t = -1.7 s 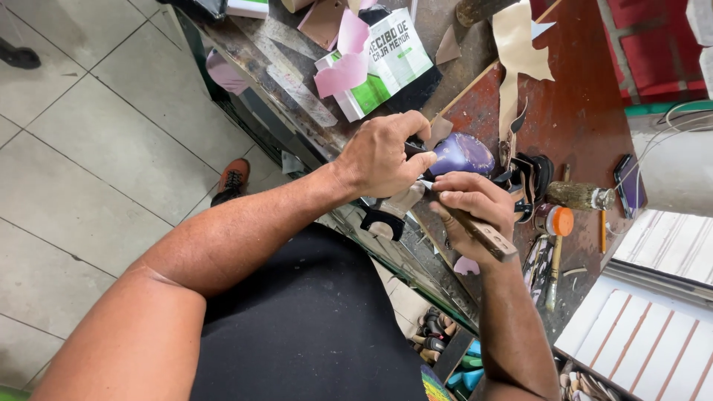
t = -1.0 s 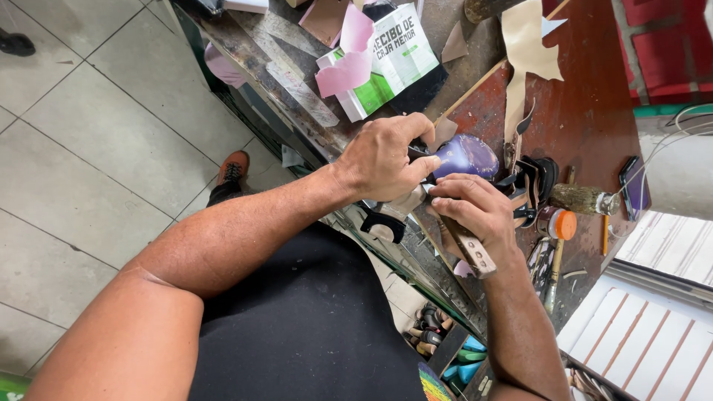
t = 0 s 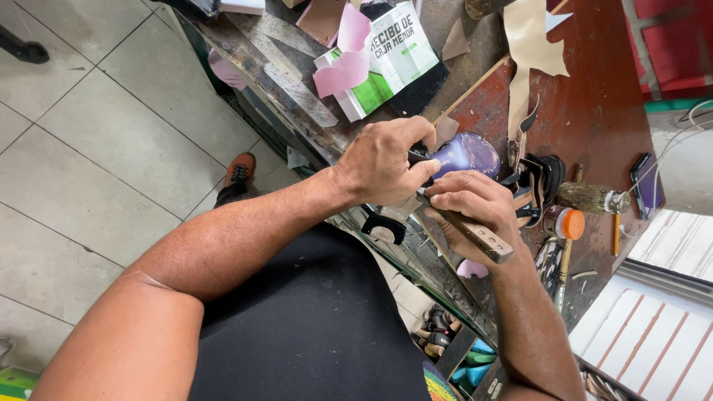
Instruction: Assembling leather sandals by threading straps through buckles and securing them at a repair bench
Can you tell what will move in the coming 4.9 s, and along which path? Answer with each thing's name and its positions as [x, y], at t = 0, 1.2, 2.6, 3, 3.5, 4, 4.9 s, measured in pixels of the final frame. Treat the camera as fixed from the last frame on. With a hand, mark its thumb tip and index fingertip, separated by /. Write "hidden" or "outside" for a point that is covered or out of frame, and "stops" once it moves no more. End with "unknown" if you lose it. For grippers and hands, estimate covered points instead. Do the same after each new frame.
black sandal with purple sole: [446, 158] [456, 137] [470, 152] [473, 164] [453, 173] [462, 161] [474, 160]
wooden-handled knife: [470, 228] [457, 191] [520, 88] [509, 116] stops
beige strap with black buckle: [393, 216] [430, 191] [449, 149] [444, 195] [418, 217] [424, 209] [433, 210]
left hand: [438, 161]/[434, 144] [415, 118]/[403, 120] [430, 199]/[431, 122] [425, 209]/[451, 173] [396, 210]/[422, 171] [393, 187]/[439, 176] [431, 194]/[435, 159]
right hand: [423, 210]/[431, 206] [430, 221]/[456, 206] [514, 115]/[522, 107] [464, 187]/[482, 165] [430, 216]/[440, 206] [435, 200]/[443, 194] [435, 208]/[452, 194]

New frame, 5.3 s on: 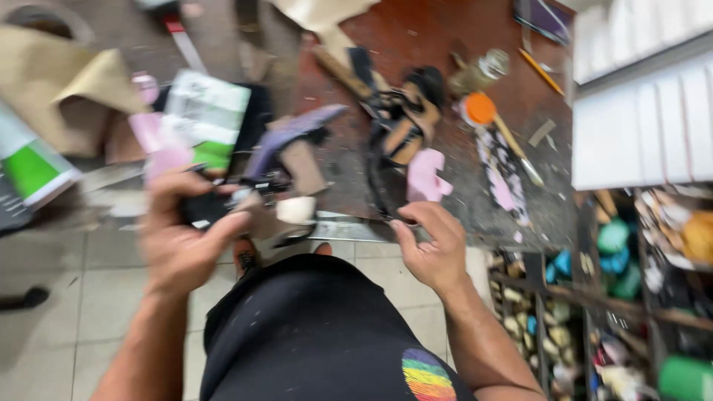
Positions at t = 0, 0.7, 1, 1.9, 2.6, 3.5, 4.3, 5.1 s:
black sandal with purple sole: [265, 156] [315, 152] [321, 153] [252, 129] [217, 94] [243, 101] [264, 107] [290, 111]
beige strap with black buckle: [273, 214] [307, 214] [316, 212] [300, 196] [295, 163] [296, 176] [314, 185] [327, 188]
left hand: [242, 215]/[204, 192] [298, 196]/[278, 174] [303, 205]/[285, 186] [235, 175]/[210, 155] [223, 155]/[190, 151] [233, 173]/[218, 169] [259, 183]/[258, 174] [265, 178]/[259, 169]
right hand: [394, 219]/[399, 212] [419, 224]/[422, 219] [322, 219]/[331, 192] [314, 227]/[312, 178] [349, 181]/[342, 141] [309, 197]/[296, 170] [312, 188]/[312, 188] [330, 192]/[335, 180]

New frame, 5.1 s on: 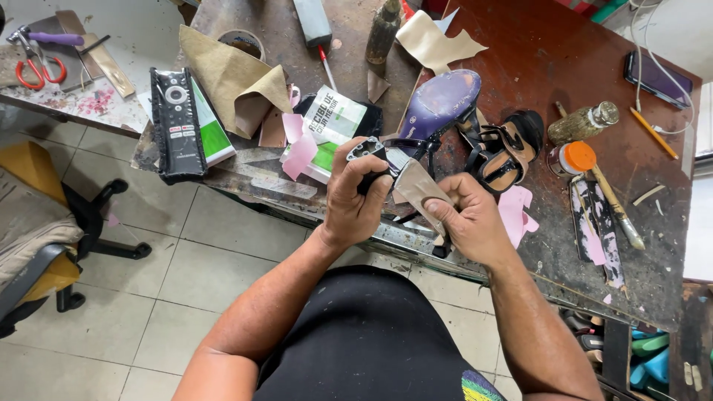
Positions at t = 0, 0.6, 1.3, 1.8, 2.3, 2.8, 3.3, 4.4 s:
black sandal with purple sole: [419, 125] [405, 125] [394, 122] [395, 132] [392, 135] [378, 162] [367, 140] [366, 117]
beige strap with black buckle: [424, 198] [441, 188] [434, 167] [442, 152] [431, 163] [416, 175] [461, 131] [366, 214]
left hand: [383, 175]/[382, 167] [377, 170]/[370, 162] [373, 171]/[359, 157] [392, 207]/[366, 157] [383, 137]/[414, 112] [396, 156]/[417, 138] [376, 135]/[393, 121] [352, 210]/[340, 171]
right hand: [428, 202]/[433, 194] [452, 198]/[448, 178] [444, 166]/[431, 155] [455, 139]/[434, 134] [439, 151]/[421, 148] [427, 169]/[415, 166] [484, 141]/[479, 119] [373, 251]/[376, 227]

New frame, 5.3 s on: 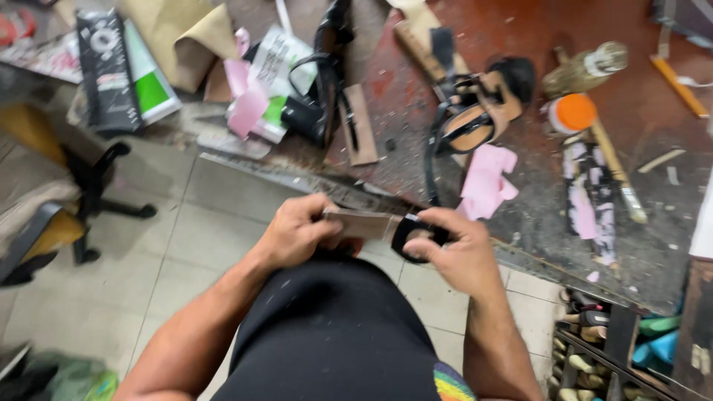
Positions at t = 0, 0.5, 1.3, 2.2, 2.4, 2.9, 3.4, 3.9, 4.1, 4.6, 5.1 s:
black sandal with purple sole: [320, 84] [320, 84] [320, 84] [320, 84] [320, 84] [320, 84] [320, 84] [323, 74] [330, 64] [314, 69] [318, 70]
beige strap with black buckle: [384, 229] [364, 197] [354, 85] [359, 77] [359, 77] [359, 76] [386, 131] [469, 239] [450, 225] [442, 203] [439, 208]
left hand: [337, 224]/[335, 225] [317, 181]/[318, 176] [307, 127]/[301, 106] [312, 124]/[301, 102] [313, 124]/[304, 104] [313, 125]/[304, 107] [338, 127]/[340, 95] [329, 133]/[303, 85] [298, 118]/[305, 70] [291, 99]/[271, 78] [296, 109]/[274, 74]
right hand: [409, 243]/[420, 213] [388, 224]/[401, 187] [379, 82]/[386, 86] [391, 67]/[399, 79] [392, 63]/[399, 77] [393, 64]/[395, 75] [422, 119]/[441, 92] [520, 260]/[545, 238] [490, 250]/[514, 234] [480, 228]/[509, 210] [481, 231]/[519, 209]

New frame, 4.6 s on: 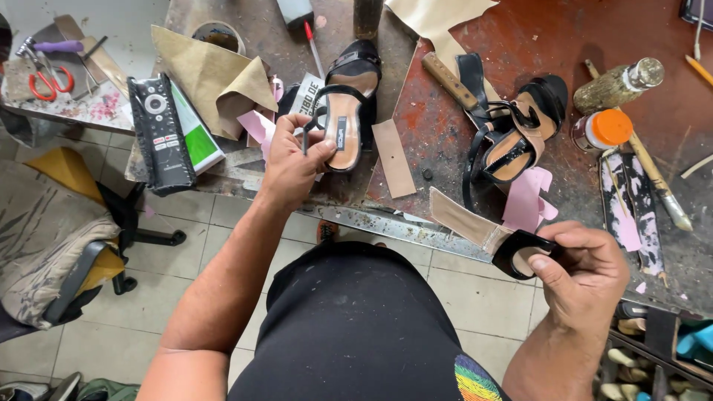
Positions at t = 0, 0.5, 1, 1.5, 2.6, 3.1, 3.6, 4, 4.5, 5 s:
black sandal with purple sole: [346, 107] [352, 109] [362, 111] stops
beige strap with black buckle: [490, 235] [488, 240] [621, 222] [623, 221] [623, 221] [627, 226] [556, 313] [454, 326] [302, 297] [140, 232]
left hand: [332, 143]/[312, 125] [339, 153]/[314, 121] [388, 194]/[386, 182] [419, 300]/[429, 285] [319, 256]/[320, 239] [385, 270]/[400, 258] [508, 321]/[491, 279] [454, 345]/[445, 306] [284, 320]/[279, 282] [118, 240]/[121, 226]
right hand: [534, 260]/[563, 241] [535, 263]/[573, 240] [662, 237]/[681, 238] [482, 265]/[492, 266] [469, 234]/[459, 234] [637, 262]/[680, 237] [608, 349]/[614, 322] [465, 348]/[454, 334] [314, 320]/[300, 276] [272, 273]/[274, 258]

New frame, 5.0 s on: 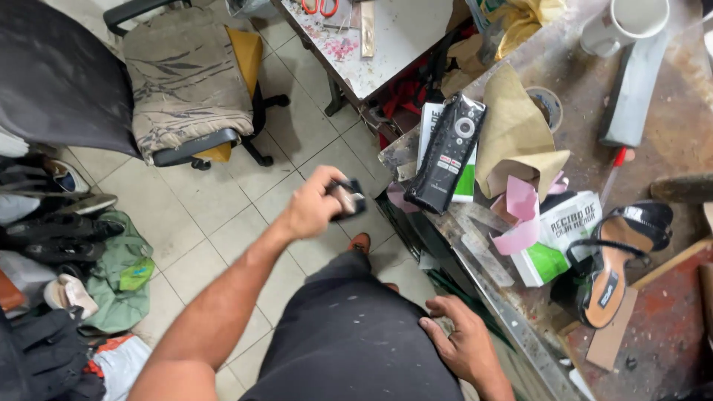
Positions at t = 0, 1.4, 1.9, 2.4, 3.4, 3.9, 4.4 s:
beige strap with black buckle: [346, 199] hidden [358, 52] [320, 26] [490, 378] outside outside
long beige leather strip: [368, 30] [368, 30] [371, 32] [343, 31] outside outside outside
left hand: [342, 202]/[347, 189] [381, 23]/[365, 33] [364, 32]/[360, 44] [337, 21]/[326, 22] [502, 364]/[502, 372] outside outside

